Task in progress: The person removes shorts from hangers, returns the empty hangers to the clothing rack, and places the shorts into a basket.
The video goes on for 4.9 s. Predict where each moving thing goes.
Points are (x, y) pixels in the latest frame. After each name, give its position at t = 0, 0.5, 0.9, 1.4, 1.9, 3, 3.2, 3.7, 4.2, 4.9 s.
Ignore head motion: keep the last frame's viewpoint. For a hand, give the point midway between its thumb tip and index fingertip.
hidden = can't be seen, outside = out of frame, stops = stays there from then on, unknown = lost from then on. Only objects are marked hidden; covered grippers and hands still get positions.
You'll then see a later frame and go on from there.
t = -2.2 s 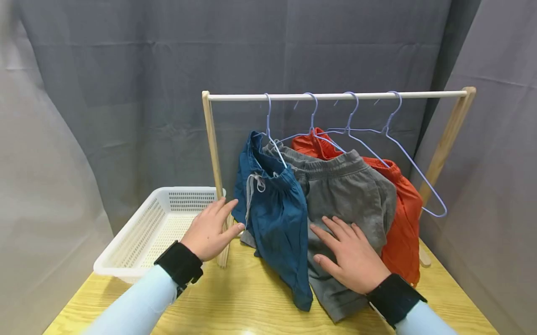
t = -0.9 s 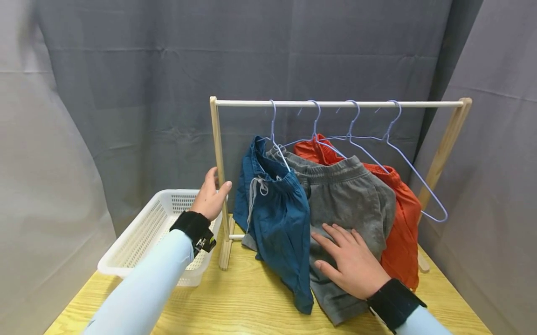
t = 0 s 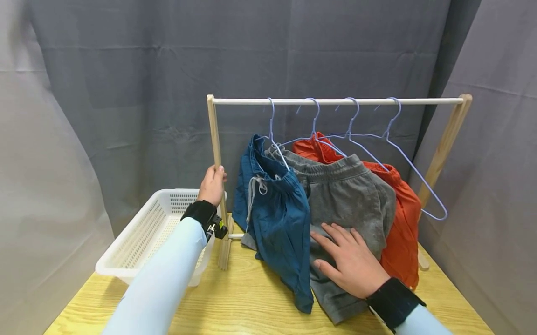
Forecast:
right hand: (319, 245) (318, 245) (318, 245) (319, 243) (323, 236) (317, 193) (309, 188) (294, 179) (293, 175) (299, 171)

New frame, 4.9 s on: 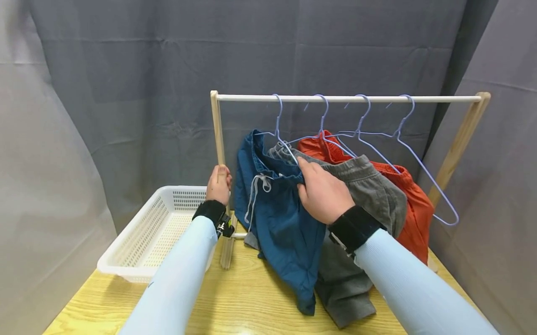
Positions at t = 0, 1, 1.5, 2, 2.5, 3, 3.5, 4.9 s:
blue drawstring shorts: (284, 216) (287, 217) (288, 216) (293, 213) (297, 211) (300, 211) (308, 223) (326, 257)
light purple wire hanger: (279, 143) (277, 144) (278, 144) (290, 140) (295, 137) (297, 135) (301, 145) (312, 198)
right hand: (305, 171) (314, 172) (315, 169) (325, 167) (334, 163) (340, 159) (349, 169) (373, 209)

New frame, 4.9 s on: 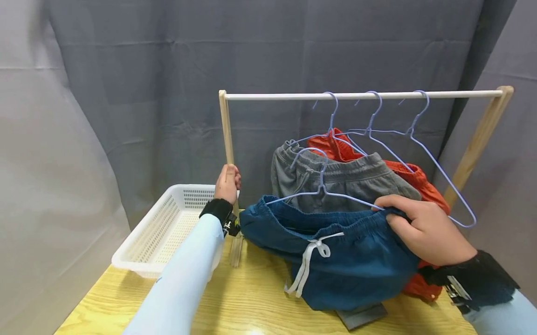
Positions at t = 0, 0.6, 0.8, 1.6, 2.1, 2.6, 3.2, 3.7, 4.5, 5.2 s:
blue drawstring shorts: (336, 257) (325, 274) (324, 272) (321, 275) (322, 275) (321, 276) (321, 278) (320, 279) (318, 275) (316, 268)
light purple wire hanger: (321, 197) (318, 208) (320, 205) (313, 209) (314, 209) (314, 209) (314, 209) (310, 210) (306, 210) (299, 207)
left hand: (244, 168) (243, 168) (244, 168) (235, 164) (245, 181) (262, 214) (267, 224) (264, 222) (258, 220) (251, 216)
right hand: (385, 209) (380, 220) (381, 220) (375, 222) (377, 222) (375, 223) (373, 224) (370, 224) (380, 235) (390, 239)

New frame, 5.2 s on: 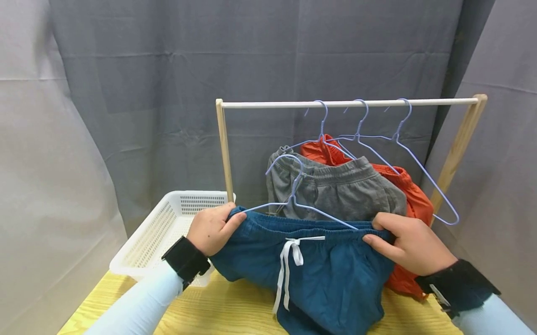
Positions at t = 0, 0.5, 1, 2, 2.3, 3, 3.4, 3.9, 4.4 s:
blue drawstring shorts: (309, 267) (311, 267) (309, 265) (305, 264) (305, 264) (303, 269) (298, 274) (296, 277) (284, 288)
light purple wire hanger: (292, 208) (290, 207) (283, 203) (277, 200) (275, 199) (276, 201) (278, 202) (282, 203) (283, 206)
left hand: (247, 218) (244, 216) (241, 214) (233, 211) (230, 211) (235, 214) (236, 217) (241, 218) (242, 220)
right hand: (378, 238) (385, 243) (390, 243) (391, 246) (393, 246) (384, 253) (370, 251) (364, 247) (368, 246)

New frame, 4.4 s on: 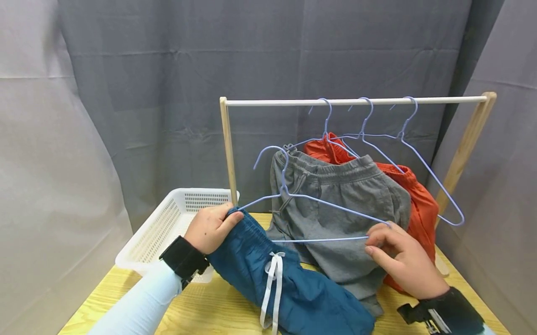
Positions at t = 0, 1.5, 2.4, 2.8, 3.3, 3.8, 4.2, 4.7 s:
blue drawstring shorts: (286, 285) (284, 288) (281, 286) (279, 286) (279, 287) (286, 294) (281, 298) (281, 298)
light purple wire hanger: (286, 204) (293, 212) (315, 203) (321, 202) (324, 200) (324, 200) (322, 198) (317, 179)
left hand: (245, 217) (249, 220) (244, 218) (239, 215) (238, 215) (259, 230) (256, 229) (254, 229)
right hand: (371, 245) (378, 239) (400, 235) (406, 234) (407, 233) (406, 233) (403, 232) (395, 213)

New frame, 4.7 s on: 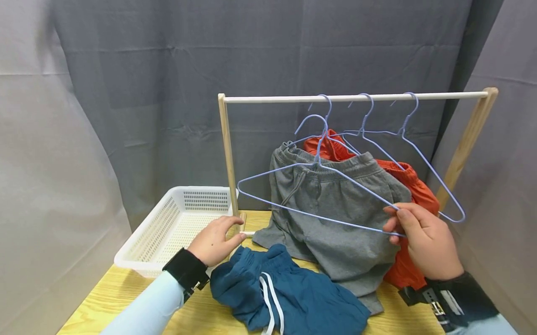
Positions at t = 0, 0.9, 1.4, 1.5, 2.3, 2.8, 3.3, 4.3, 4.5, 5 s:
light purple wire hanger: (316, 177) (304, 133) (292, 149) (291, 150) (296, 153) stops
left hand: (253, 227) (248, 226) (242, 227) (241, 226) (219, 229) (206, 229) (176, 231) (172, 235) unknown
right hand: (395, 210) (374, 156) (353, 169) (352, 173) (347, 197) (345, 214) (341, 223) (300, 248) (286, 253) (257, 268)

